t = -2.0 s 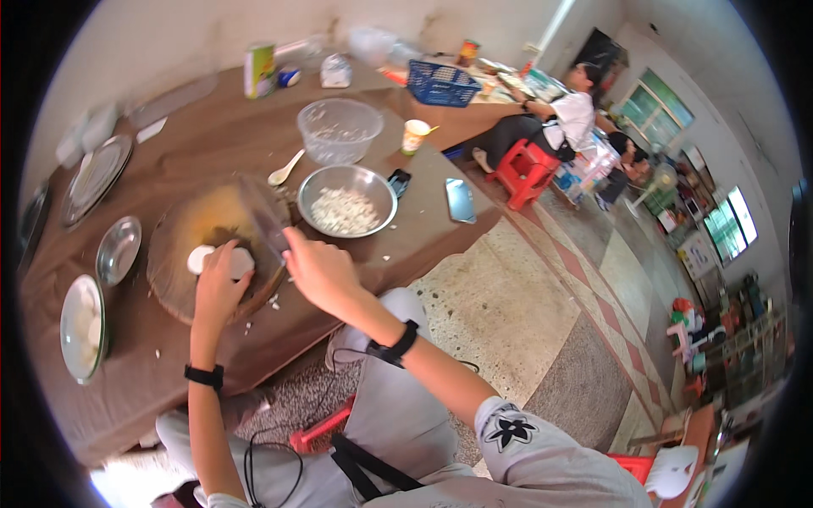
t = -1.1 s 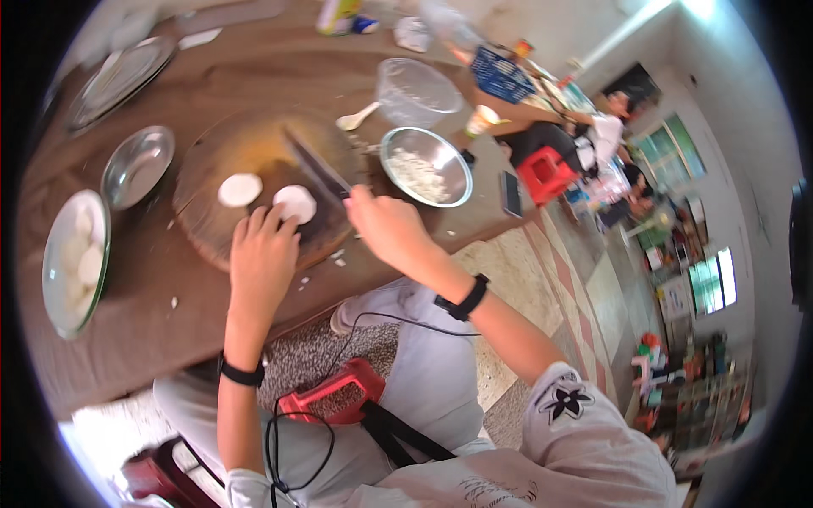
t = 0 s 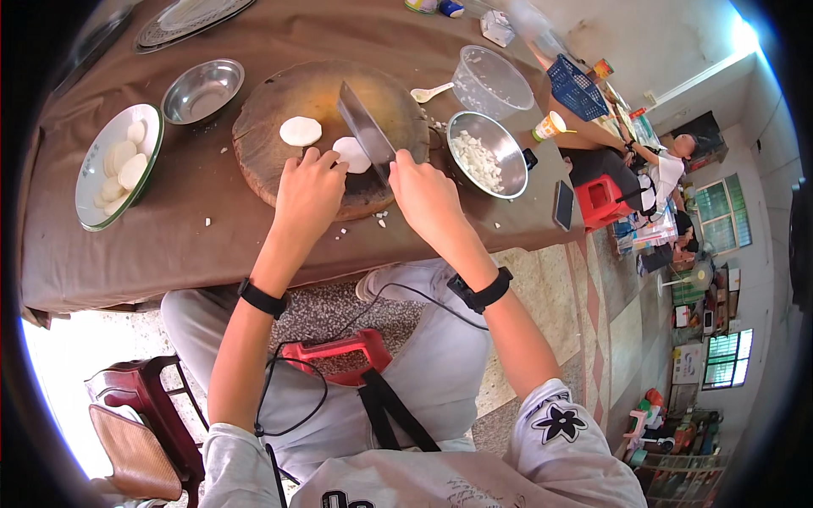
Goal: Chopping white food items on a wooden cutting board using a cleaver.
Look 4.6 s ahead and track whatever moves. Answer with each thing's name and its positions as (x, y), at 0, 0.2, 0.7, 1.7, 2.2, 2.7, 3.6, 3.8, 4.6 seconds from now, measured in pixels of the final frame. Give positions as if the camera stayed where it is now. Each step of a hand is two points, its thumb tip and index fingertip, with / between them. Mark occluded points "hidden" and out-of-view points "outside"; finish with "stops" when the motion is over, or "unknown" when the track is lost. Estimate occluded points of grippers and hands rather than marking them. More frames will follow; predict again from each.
steel cleaver with black handle: (367, 131) (371, 129) (373, 129) (352, 136) (367, 134) (363, 137) (360, 143) stops

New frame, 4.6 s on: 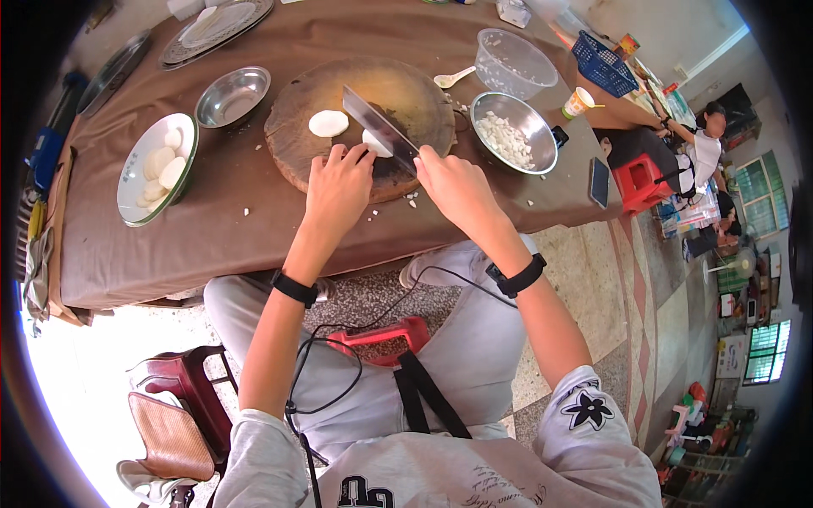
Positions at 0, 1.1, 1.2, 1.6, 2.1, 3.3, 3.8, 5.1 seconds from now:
steel cleaver with black handle: (381, 130) (380, 128) (380, 128) (370, 121) (372, 100) (478, 177) (451, 145) (405, 124)
left hand: (368, 171)/(371, 154) (372, 171)/(372, 150) (372, 170)/(373, 150) (365, 168)/(369, 148) (353, 141)/(348, 134) (370, 146)/(392, 133) (383, 162)/(383, 147) (375, 142)/(375, 132)
right hand: (420, 163)/(433, 166) (412, 154)/(425, 158) (412, 152)/(426, 156) (398, 148)/(406, 150) (402, 136)/(412, 140) (509, 234)/(521, 236) (476, 187)/(486, 197) (427, 170)/(429, 169)

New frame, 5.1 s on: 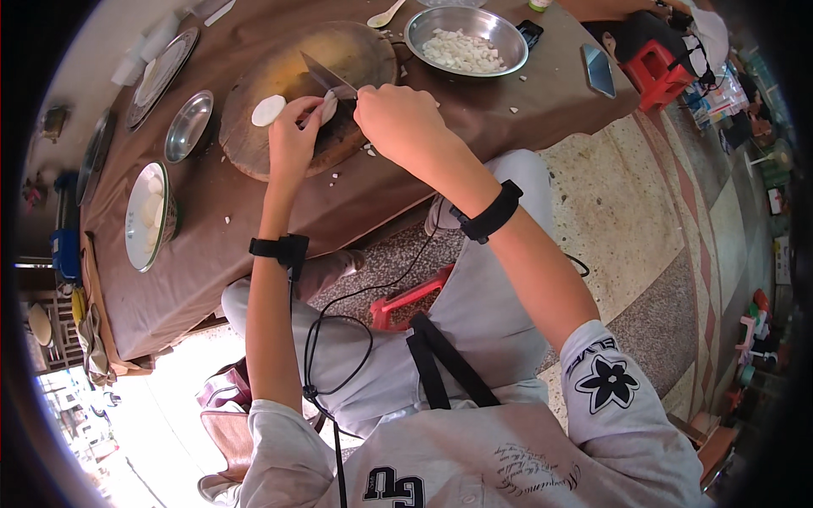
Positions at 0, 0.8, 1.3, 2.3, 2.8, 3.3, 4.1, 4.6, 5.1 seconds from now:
steel cleaver with black handle: (330, 79) (333, 88) (322, 87) (310, 94) (314, 95) (318, 93) (313, 94) stops
left hand: (321, 108)/(320, 98) (326, 114)/(319, 102) (327, 115)/(323, 106) (326, 123)/(321, 112) (319, 130)/(309, 118) (317, 129)/(311, 118) (283, 109)/(264, 91) (323, 128)/(316, 112) (323, 119)/(319, 108)
right hand: (373, 114)/(376, 113) (377, 116)/(395, 120) (369, 113)/(384, 112) (360, 109)/(376, 106) (373, 117)/(390, 118) (364, 111)/(384, 110) (364, 109)/(382, 110) (364, 107)/(382, 107) (355, 107)/(375, 107)

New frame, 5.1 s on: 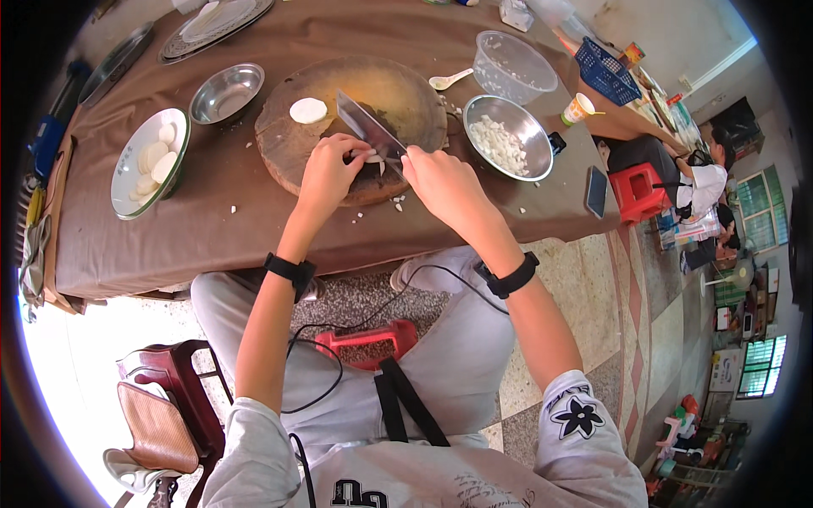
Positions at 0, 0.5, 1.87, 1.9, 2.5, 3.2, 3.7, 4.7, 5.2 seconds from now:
steel cleaver with black handle: (371, 131) (377, 126) (380, 109) (386, 106) (400, 148) (384, 147) (382, 147) (522, 134) (522, 115)
white radish slice: (372, 159) (371, 152) (375, 149) (375, 149) (377, 149) (372, 150) (376, 148) (520, 132) hidden
left hand: (364, 155)/(364, 143) (358, 158)/(356, 141) (359, 158)/(360, 143) (359, 156)/(360, 142) (368, 108)/(377, 116) (338, 94)/(365, 100) (348, 101)/(374, 109) (400, 142)/(410, 130) (403, 146)/(403, 138)
right hand: (405, 162)/(420, 168) (415, 174)/(426, 180) (412, 139)/(421, 152) (417, 136)/(424, 151) (414, 177)/(404, 193) (383, 180)/(368, 195) (382, 177)/(367, 193) (530, 159)/(514, 171) (536, 150)/(540, 162)

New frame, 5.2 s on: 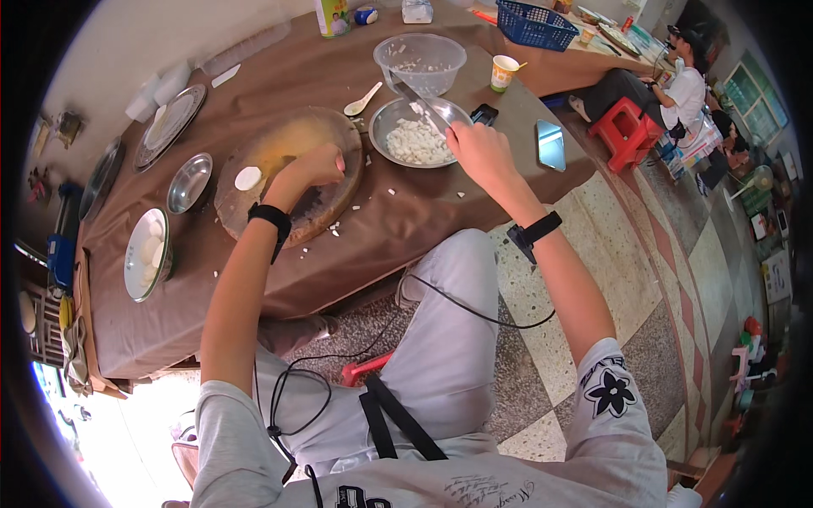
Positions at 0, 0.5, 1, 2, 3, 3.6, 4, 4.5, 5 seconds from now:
steel cleaver with black handle: (423, 105) (434, 111) (446, 117) (463, 108) (508, 222) (449, 262) (381, 307) (382, 297) (382, 288)
left hand: (335, 178)/(336, 171) (342, 176)/(342, 170) (345, 172)/(345, 170) (420, 121)/(421, 115) (344, 161)/(341, 157) (368, 153)/(370, 133) (214, 330)/(220, 312) (260, 396)/(252, 379) (289, 408)/(277, 394)
right hand: (449, 132)/(461, 141) (458, 137)/(467, 151) (467, 139)/(463, 156) (477, 130)/(472, 148) (509, 275)/(491, 286) (446, 324)/(457, 325) (429, 347)/(429, 327) (427, 341)/(428, 323) (426, 335)/(427, 321)

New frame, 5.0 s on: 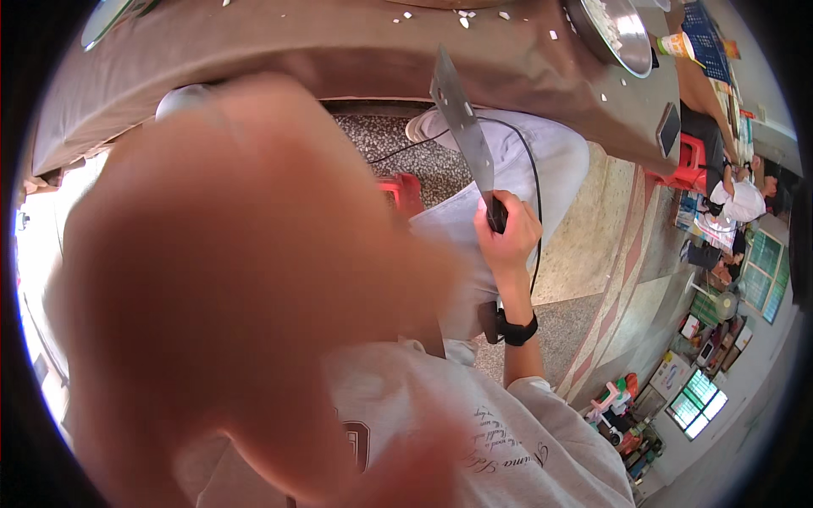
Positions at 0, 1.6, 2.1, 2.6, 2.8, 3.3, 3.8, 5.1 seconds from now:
steel cleaver with black handle: (462, 121) (510, 48) (659, 57) outside outside outside outside outside
left hand: (337, 307)/(340, 288) (336, 153)/(360, 138) (332, 161)/(355, 148) (319, 168)/(342, 154) (340, 168)/(358, 156) (364, 171)/(373, 154) outside outside
right hand: (478, 204)/(494, 191) (510, 130)/(524, 140) (622, 114)/(626, 118) (495, 63)/(518, 81) (494, 77)/(517, 84) (575, 149)/(558, 141) (554, 157)/(554, 151) (515, 80)/(557, 43)

